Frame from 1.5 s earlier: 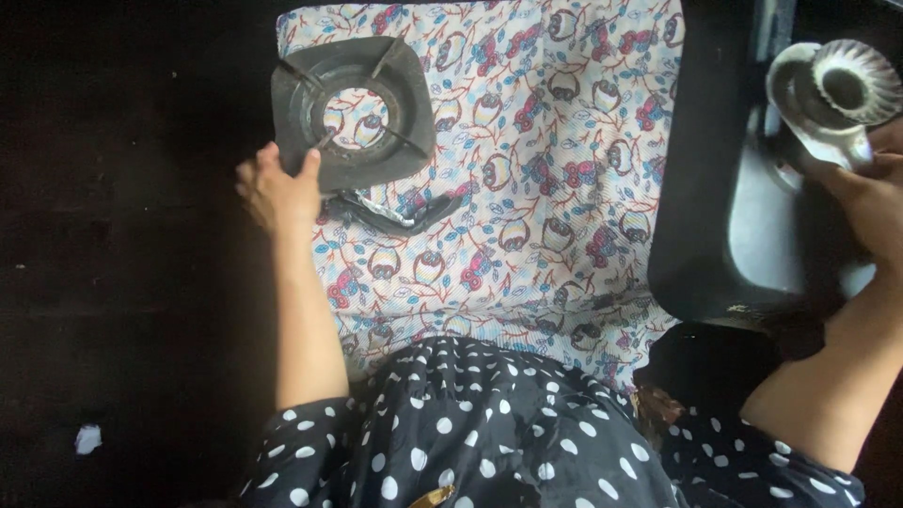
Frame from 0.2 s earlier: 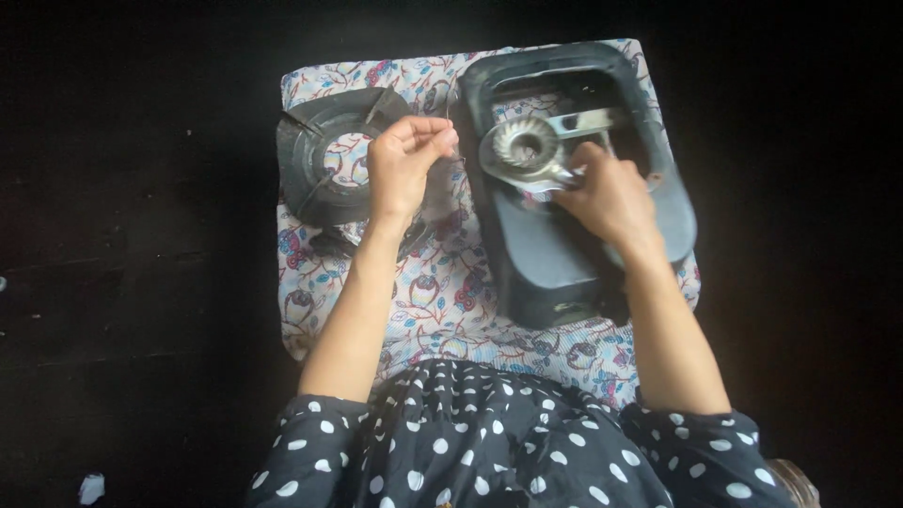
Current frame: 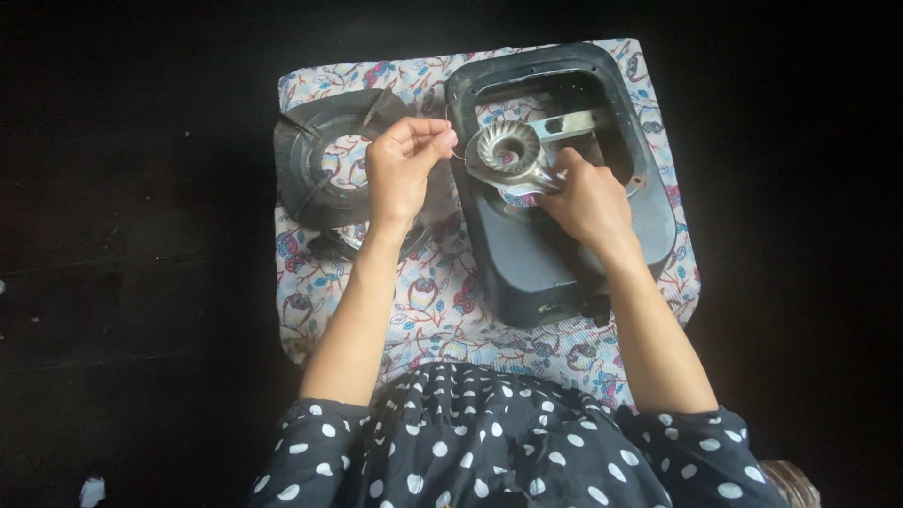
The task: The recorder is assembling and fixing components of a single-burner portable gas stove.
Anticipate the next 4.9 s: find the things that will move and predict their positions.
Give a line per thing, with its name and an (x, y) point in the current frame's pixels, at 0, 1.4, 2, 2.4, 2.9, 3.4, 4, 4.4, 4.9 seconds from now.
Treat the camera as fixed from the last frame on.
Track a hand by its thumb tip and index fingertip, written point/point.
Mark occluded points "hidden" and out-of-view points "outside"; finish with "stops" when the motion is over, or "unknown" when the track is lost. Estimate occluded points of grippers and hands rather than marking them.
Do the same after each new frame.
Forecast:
black gas stove body: (560, 181) (541, 166) stops
silver burner with tube: (509, 155) (530, 115) (541, 128) (553, 128) (552, 129) (552, 126) (555, 126) (555, 123) (537, 125)
thin metal wire: (451, 133) (441, 174) (440, 169) (437, 169) (426, 163) (427, 166) (431, 168) (430, 165) (446, 182)
left hand: (451, 137)/(447, 127) (438, 166)/(430, 154) (436, 167)/(428, 156) (433, 167)/(425, 157) (430, 170)/(422, 159) (428, 171)/(420, 160) (431, 172)/(423, 162) (434, 171)/(426, 161) (440, 173)/(435, 162)
right hand: (542, 198)/(559, 166) (539, 167)/(542, 155) (555, 178)/(590, 122) (554, 177)/(564, 130) (560, 166)/(588, 124) (550, 169)/(589, 118) (559, 168)/(589, 105) (554, 161)/(582, 122) (540, 164)/(564, 122)

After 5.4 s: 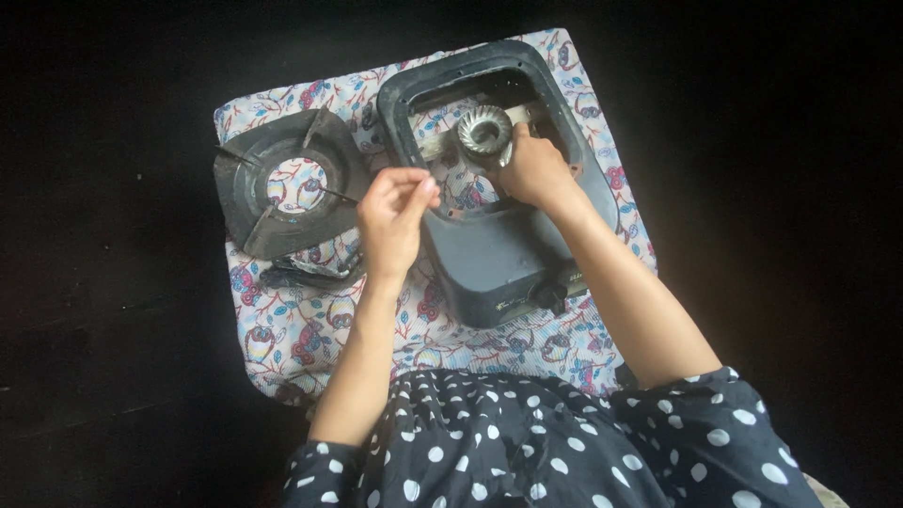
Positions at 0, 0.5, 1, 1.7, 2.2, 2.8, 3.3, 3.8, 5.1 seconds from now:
black gas stove body: (494, 181) (494, 181) (518, 178) (566, 188) (564, 184) (583, 183) (597, 135) (564, 114) (546, 117)
silver burner with tube: (485, 138) (496, 133) (491, 130) (475, 144) (477, 154) (484, 117) (478, 117) (473, 180) (508, 199)
thin metal wire: (433, 195) hidden hidden hidden hidden (435, 85) (422, 101) (437, 174) (488, 200)
left hand: (430, 182)/(426, 175) (468, 113)/(463, 115) (463, 114)/(457, 112) (447, 123)/(439, 123) (447, 140)/(438, 141) (432, 95)/(424, 97) (426, 116)/(416, 115) (432, 178)/(433, 186) (484, 203)/(480, 214)
right hand: (491, 174)/(526, 129) (514, 172)/(521, 163) (554, 139)/(584, 101) (558, 163)/(588, 89) (559, 174)/(592, 97) (586, 219)/(614, 99) (596, 196)/(672, 101) (576, 219)/(674, 126) (574, 231)/(634, 153)

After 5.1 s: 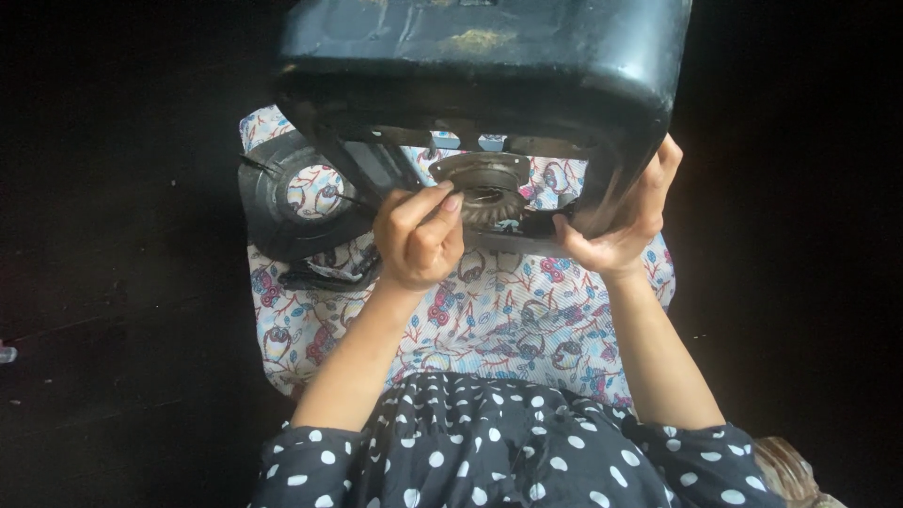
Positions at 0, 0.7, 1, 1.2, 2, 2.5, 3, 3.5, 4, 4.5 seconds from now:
black gas stove body: (480, 106) (476, 97) (477, 94) (473, 92) (500, 95) (507, 87) (502, 87) (507, 85) (522, 86) (540, 79)
silver burner with tube: (483, 190) (472, 170) (471, 166) (471, 162) (474, 138) (495, 128) (492, 122) (497, 120) (506, 113) (518, 129)
thin metal wire: (463, 192) (449, 163) (447, 156) (446, 154) hidden hidden hidden hidden hidden hidden
left hand: (461, 195)/(453, 205) (443, 169)/(438, 172) (444, 165)/(436, 167) (444, 163)/(437, 167) (444, 141)/(437, 143) (463, 127)/(462, 128) (458, 119)/(458, 119) (466, 116)/(466, 113) (478, 105)/(476, 104) (489, 135)/(496, 122)
right hand: (557, 224)/(615, 144) (558, 205)/(616, 122) (558, 202)/(612, 119) (559, 200)/(612, 116) (566, 178)/(621, 92) (568, 174)/(626, 91) (569, 173)/(627, 90) (570, 169)/(634, 86) (574, 170)/(637, 93) (584, 179)/(647, 105)

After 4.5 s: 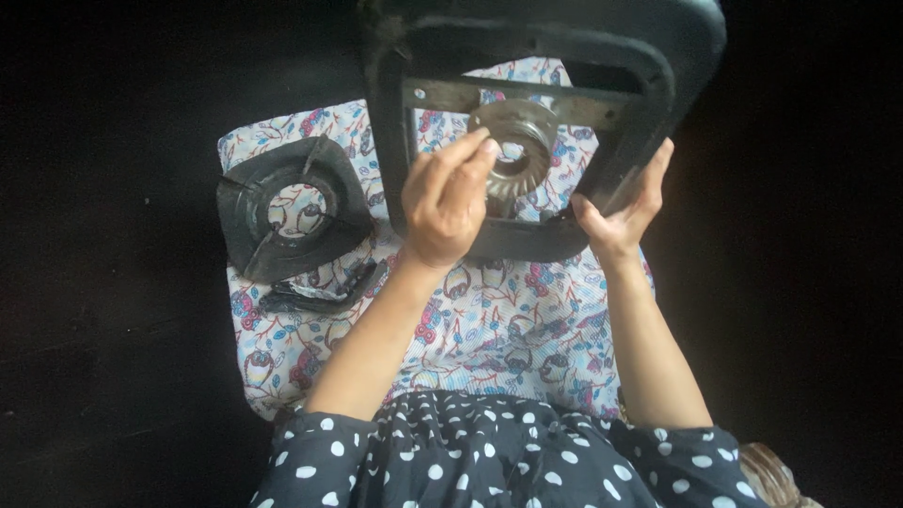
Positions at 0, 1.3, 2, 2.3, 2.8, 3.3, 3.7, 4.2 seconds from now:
black gas stove body: (529, 113) (531, 116) (529, 116) (522, 114) (518, 113) stops
left hand: (488, 157)/(495, 145) (491, 147)/(498, 138) (494, 141)/(503, 138) (483, 142)/(494, 134) (491, 138)/(502, 132) (482, 140)/(490, 133) stops

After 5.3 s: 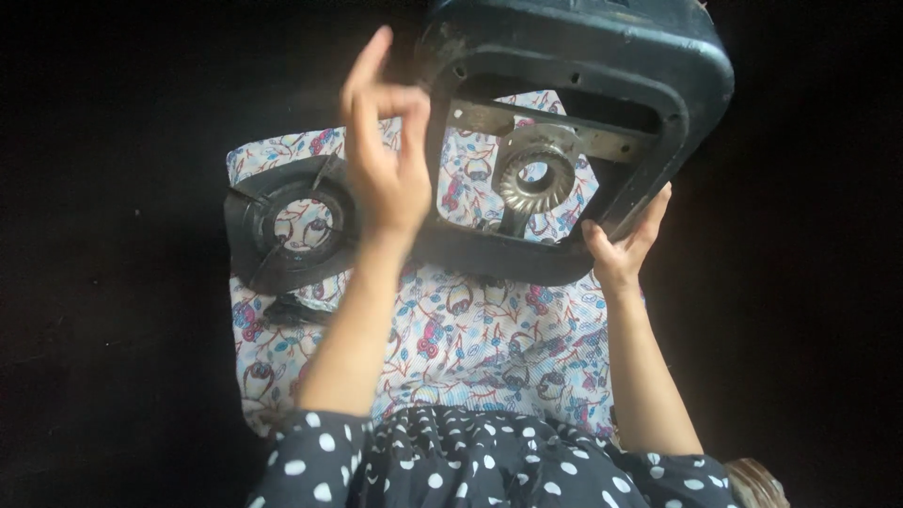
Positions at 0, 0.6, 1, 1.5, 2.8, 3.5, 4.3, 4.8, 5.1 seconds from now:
black gas stove body: (557, 134) (560, 144) (569, 146) (563, 147) (570, 134) (586, 135) (584, 141) (571, 138) (560, 133)
silver burner with tube: (535, 175) (549, 190) (560, 197) (548, 195) (579, 193) (582, 190) (582, 186) (556, 185) (544, 177)
left hand: (421, 100)/(414, 104) (416, 11)/outside (437, 28)/(440, 36) (441, 23)/(437, 35) (510, 9)/(489, 14) (507, 10)/(488, 27) (497, 1)/(477, 24) (440, 8)/(434, 25) (419, 4)/(419, 5)
right hand: (584, 224)/(641, 173) (600, 221)/(639, 178) (604, 217)/(698, 166) (512, 220)/(540, 150) (554, 192)/(577, 158) (571, 178)/(578, 151) (574, 171)/(574, 147) (517, 206)/(570, 147) (534, 229)/(596, 186)

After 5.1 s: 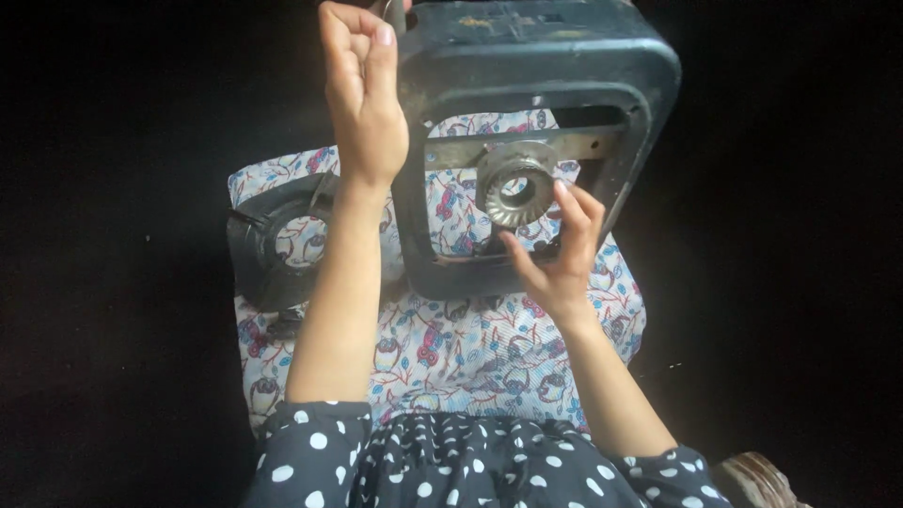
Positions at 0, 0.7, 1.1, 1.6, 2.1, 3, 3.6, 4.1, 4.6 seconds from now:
black gas stove body: (525, 144) (513, 162) (496, 162) (490, 164) (490, 161) (499, 153) (531, 154) stops
left hand: (382, 37)/(383, 37) (410, 103)/(408, 112) (496, 166)/(505, 159) (505, 165)/(512, 161) (519, 161)/(512, 160) (504, 155)/(489, 150) (528, 152)/(511, 155) (518, 144)/(509, 147) (463, 158)/(464, 116)
right hand: (514, 236)/(567, 191) (593, 184)/(624, 136) (588, 182)/(621, 128) (584, 183)/(616, 133) (584, 185)/(615, 135) (585, 187)/(623, 131) (607, 184)/(633, 160) (533, 155)/(528, 139) (539, 157)/(507, 144)

